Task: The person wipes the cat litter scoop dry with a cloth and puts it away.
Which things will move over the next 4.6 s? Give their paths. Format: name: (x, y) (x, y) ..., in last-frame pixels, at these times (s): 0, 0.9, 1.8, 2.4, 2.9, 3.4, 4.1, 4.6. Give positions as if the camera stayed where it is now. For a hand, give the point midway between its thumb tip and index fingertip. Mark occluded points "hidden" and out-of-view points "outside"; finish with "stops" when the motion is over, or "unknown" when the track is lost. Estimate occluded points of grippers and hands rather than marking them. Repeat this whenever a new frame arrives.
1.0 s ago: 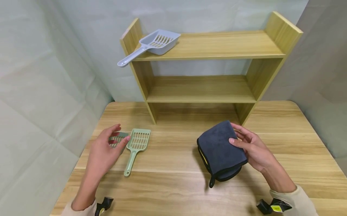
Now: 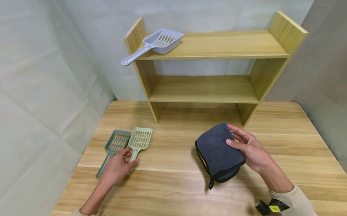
light green litter scoop: (138, 144) (164, 135) (200, 130) (199, 132) (200, 137) (198, 140) (199, 139) (201, 141)
left hand: (129, 156) (147, 143) (187, 136) (184, 137) (187, 141) (190, 144) (184, 141) (186, 143)
right hand: (220, 133) (217, 133) (210, 130) (214, 127) (210, 132) (204, 135) (215, 131) (210, 135)

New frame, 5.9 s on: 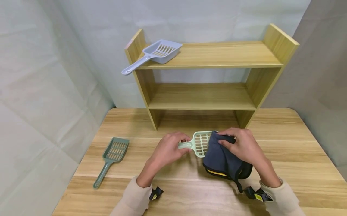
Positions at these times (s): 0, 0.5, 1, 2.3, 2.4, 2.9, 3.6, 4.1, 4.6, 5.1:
light green litter scoop: (199, 144) (199, 148) (199, 144) (197, 141) (196, 141) (190, 137) (184, 131) (192, 136) (194, 135) (195, 134)
dark gray folded cloth: (224, 157) (220, 163) (220, 160) (222, 157) (222, 156) (224, 153) (222, 146) (220, 147) (215, 150) (209, 153)
left hand: (185, 147) (191, 151) (186, 148) (183, 145) (181, 145) (174, 141) (166, 136) (173, 140) (177, 140) (177, 138)
right hand: (213, 139) (204, 145) (208, 141) (211, 138) (213, 137) (217, 132) (221, 127) (216, 127) (212, 128) (208, 131)

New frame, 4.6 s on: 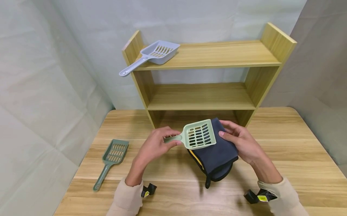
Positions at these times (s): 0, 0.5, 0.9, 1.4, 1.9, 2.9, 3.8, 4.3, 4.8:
dark gray folded cloth: (215, 150) (208, 153) (217, 149) (214, 153) (209, 156) (217, 153) (218, 155) (213, 158) (213, 153)

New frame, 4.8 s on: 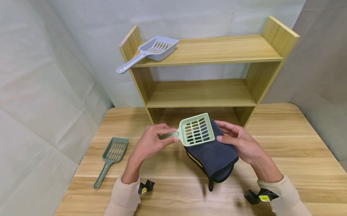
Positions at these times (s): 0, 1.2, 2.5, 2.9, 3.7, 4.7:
light green litter scoop: (191, 131) (191, 141) (191, 149) (194, 152) (189, 147) (185, 134)
dark gray folded cloth: (213, 151) (222, 140) (227, 152) (222, 153) (224, 151) (218, 155)
left hand: (172, 136) (171, 144) (172, 149) (174, 152) (169, 147) (166, 138)
right hand: (208, 131) (217, 124) (214, 135) (209, 137) (213, 134) (211, 134)

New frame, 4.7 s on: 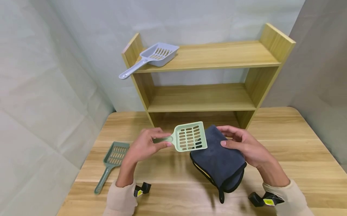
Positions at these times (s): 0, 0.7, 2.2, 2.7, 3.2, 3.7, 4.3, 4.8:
light green litter scoop: (185, 137) (189, 128) (188, 123) (185, 126) (186, 125) (187, 124) (184, 129) (179, 129)
dark gray folded cloth: (219, 158) (208, 161) (197, 157) (204, 156) (200, 156) (199, 157) (209, 152) (214, 151)
left hand: (167, 141) (171, 134) (171, 132) (168, 133) (169, 133) (170, 133) (167, 136) (160, 138)
right hand: (212, 138) (206, 141) (201, 137) (206, 136) (202, 138) (200, 139) (210, 135) (216, 134)

